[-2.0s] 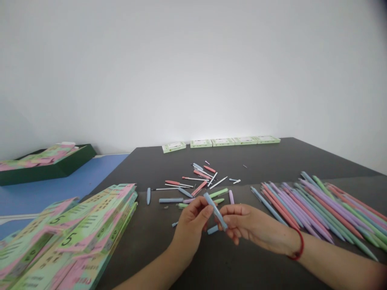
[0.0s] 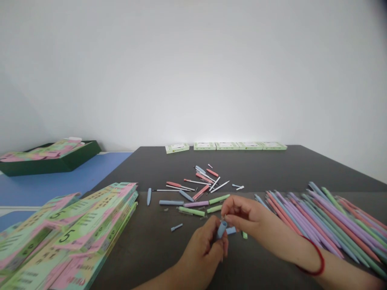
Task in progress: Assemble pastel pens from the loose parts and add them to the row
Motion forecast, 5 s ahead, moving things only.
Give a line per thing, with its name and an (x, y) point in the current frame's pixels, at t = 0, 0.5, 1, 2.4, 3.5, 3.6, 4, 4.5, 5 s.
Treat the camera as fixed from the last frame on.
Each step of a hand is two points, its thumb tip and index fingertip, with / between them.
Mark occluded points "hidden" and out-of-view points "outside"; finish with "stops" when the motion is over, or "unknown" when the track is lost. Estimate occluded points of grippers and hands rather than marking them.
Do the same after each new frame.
blue pen barrel: (221, 230) (219, 232) (219, 237) (234, 267) stops
coral pen barrel: (201, 192) (201, 192) (201, 192) (201, 192) (195, 195) (194, 197) (207, 194) stops
left hand: (222, 242)/(228, 244) (228, 236)/(227, 243) (227, 241)/(230, 248) (242, 279)/(228, 283) (244, 280)/(231, 281) (244, 281)/(230, 281) (243, 281)/(236, 278) (244, 283)/(236, 280) (246, 284)/(235, 280)
right hand: (224, 218)/(226, 220) (227, 225)/(225, 231) (226, 233)/(226, 241) (214, 221)/(213, 220) (207, 192)/(199, 195) (209, 195)/(199, 198) (220, 182)/(212, 185) (215, 176)/(204, 176) (193, 189)/(179, 191)

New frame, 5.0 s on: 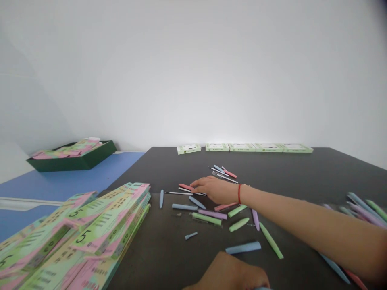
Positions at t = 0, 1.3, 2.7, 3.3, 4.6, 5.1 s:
blue pen barrel: (261, 288) outside outside outside outside outside
purple pen barrel: (212, 214) (212, 214) (207, 212) hidden (224, 192) (224, 192)
right hand: (207, 193)/(192, 195) (255, 200)/(242, 196) (213, 213)/(211, 210) (215, 205)/(214, 205) (225, 184)/(226, 188) (246, 208)/(240, 210)

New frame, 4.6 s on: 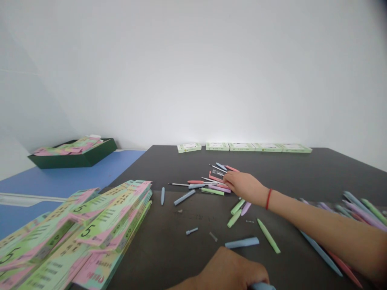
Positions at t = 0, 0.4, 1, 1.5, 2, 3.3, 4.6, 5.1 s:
coral pen tip section: (195, 182) (195, 182) (195, 182) (195, 182) (195, 182) (195, 182) (244, 244) (230, 227)
left hand: outside outside outside outside outside outside (245, 250)/(249, 246) (236, 233)/(243, 232)
right hand: (225, 182)/(226, 186) (245, 205)/(239, 207) (225, 201)/(215, 192) (220, 177)/(219, 173) (221, 171)/(220, 169) (211, 176)/(210, 173) (255, 247)/(265, 265) (267, 242)/(273, 258)

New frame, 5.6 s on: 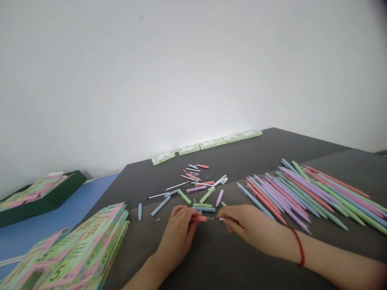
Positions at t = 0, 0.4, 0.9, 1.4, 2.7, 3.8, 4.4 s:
coral pen barrel: (205, 184) (205, 184) (205, 184) (205, 184) (210, 203) (223, 243) (218, 241)
coral pen tip section: (199, 218) (207, 224) hidden hidden hidden hidden hidden
white ink refill: (220, 219) (220, 226) hidden hidden (204, 213) (217, 244) (212, 238)
left hand: (197, 220)/(202, 219) (206, 226)/(207, 228) (220, 244)/(220, 247) (212, 235)/(216, 238) (201, 221)/(204, 229) (215, 248)/(216, 244) (210, 244)/(211, 245)
right hand: (227, 221)/(226, 230) (227, 227)/(211, 216) (228, 249)/(206, 210) (220, 224)/(214, 197) (205, 201)/(207, 208) (213, 235)/(212, 239) (210, 244)/(208, 242)

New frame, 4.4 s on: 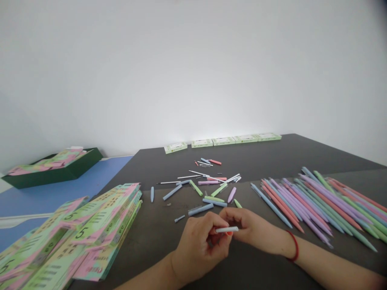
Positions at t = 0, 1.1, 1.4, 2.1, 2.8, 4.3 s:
coral pen barrel: (229, 234) (238, 210) (236, 220) (230, 225) (235, 226) (242, 231)
coral pen tip section: hidden hidden hidden (213, 213) (209, 214) (216, 224)
white ink refill: (227, 230) (217, 205) (218, 215) hidden hidden hidden
left hand: (223, 235)/(225, 236) (201, 208)/(205, 213) (205, 218)/(209, 222) (204, 196)/(197, 180) (220, 215)/(215, 219) (232, 228)/(230, 230)
right hand: (222, 235)/(220, 232) (248, 214)/(247, 220) (250, 224)/(249, 231) (236, 231)/(238, 243) (235, 236)/(245, 243) (236, 238)/(242, 240)

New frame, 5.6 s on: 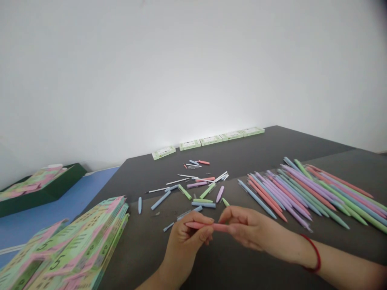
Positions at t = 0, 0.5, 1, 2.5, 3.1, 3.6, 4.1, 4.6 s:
coral pen barrel: (221, 228) (220, 213) (266, 203) (257, 193) hidden hidden hidden hidden
coral pen tip section: (197, 226) (196, 221) (264, 233) (274, 220) hidden hidden hidden hidden
green pen barrel: (207, 191) (207, 191) (207, 191) (207, 191) (207, 191) (207, 191) (202, 192) (212, 200)
left hand: (215, 228)/(212, 227) (208, 218)/(209, 219) (220, 246)/(229, 243) (221, 243)/(228, 248) (222, 252)/(234, 256) (223, 252)/(236, 257) (222, 256)/(236, 260) (209, 222)/(211, 221)
right hand: (226, 228)/(227, 238) (235, 208)/(224, 205) (266, 168)/(276, 195) (241, 178)/(235, 173) (245, 190)/(236, 187) (232, 196)/(219, 194) (208, 191)/(206, 192) (215, 199)/(213, 201)

